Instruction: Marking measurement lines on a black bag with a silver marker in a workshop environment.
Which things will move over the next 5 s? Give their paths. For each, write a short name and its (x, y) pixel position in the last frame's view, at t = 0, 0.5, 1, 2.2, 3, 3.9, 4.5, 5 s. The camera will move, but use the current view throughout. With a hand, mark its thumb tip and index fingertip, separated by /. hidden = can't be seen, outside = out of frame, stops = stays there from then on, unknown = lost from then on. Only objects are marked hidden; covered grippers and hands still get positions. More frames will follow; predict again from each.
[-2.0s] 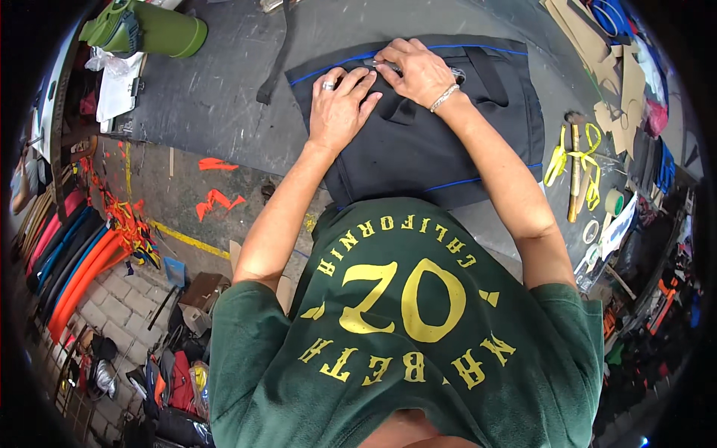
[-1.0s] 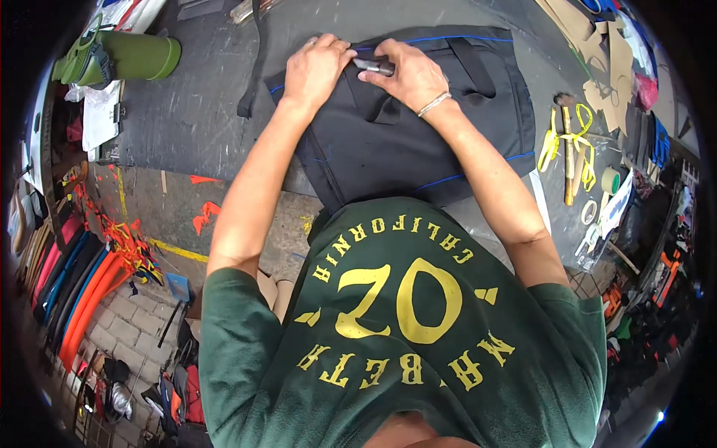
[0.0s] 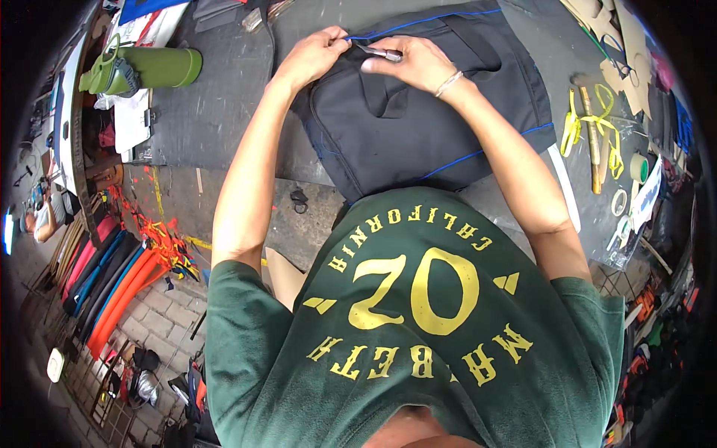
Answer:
black bag with blue piping: (426, 103) (424, 111) (422, 121) (436, 128) (445, 116) (398, 97) (369, 131) (360, 129)
silver blade-like marking tool: (381, 53) (426, 54) (445, 80) (441, 86) (418, 103) (535, 205) (446, 133) (393, 58)
left hand: (348, 41)/(344, 39) (366, 42)/(359, 21) (389, 89)/(379, 76) (399, 105)/(383, 84) (397, 103)/(381, 80) (353, 37)/(339, 24) (371, 56)/(365, 44) (363, 50)/(354, 41)
right hand: (366, 72)/(372, 49) (401, 66)/(391, 59) (429, 84)/(428, 56) (441, 100)/(436, 73) (426, 122)/(422, 87) (530, 210)/(517, 179) (441, 140)/(444, 114) (393, 64)/(391, 51)

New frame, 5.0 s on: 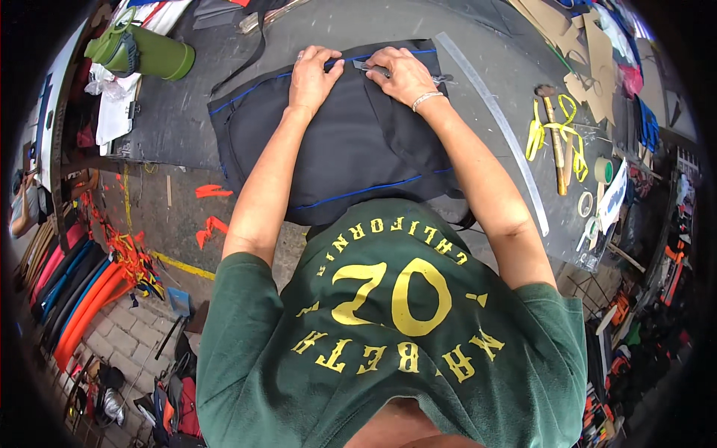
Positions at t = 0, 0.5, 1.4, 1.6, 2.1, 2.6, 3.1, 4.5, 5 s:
silver blade-like marking tool: (372, 68) (365, 65) (362, 64) (363, 65) (362, 64) (361, 64) (385, 49) (357, 63) (356, 64)
right hand: (372, 74)/(371, 62) (366, 71)/(364, 61) (366, 68)/(364, 65) (367, 68)/(364, 64) (369, 67)/(368, 63) (366, 67)/(367, 65) (387, 54)/(389, 51) (362, 66)/(359, 63) (363, 67)/(360, 63)

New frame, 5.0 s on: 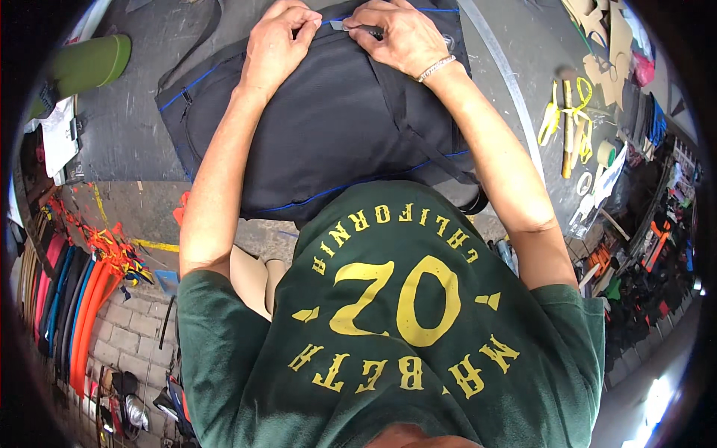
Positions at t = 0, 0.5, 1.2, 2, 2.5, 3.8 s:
silver blade-like marking tool: (353, 28) (350, 26) (372, 21) stops
left hand: (320, 20)/(318, 19) (323, 22)/(321, 16) (335, 21)/(330, 14) (336, 15)/(328, 9) stops
right hand: (363, 33)/(358, 27) (354, 32)/(354, 22) (373, 25)/(372, 14) (379, 31)/(376, 25) (372, 27)/(369, 20) (377, 24)/(376, 20)

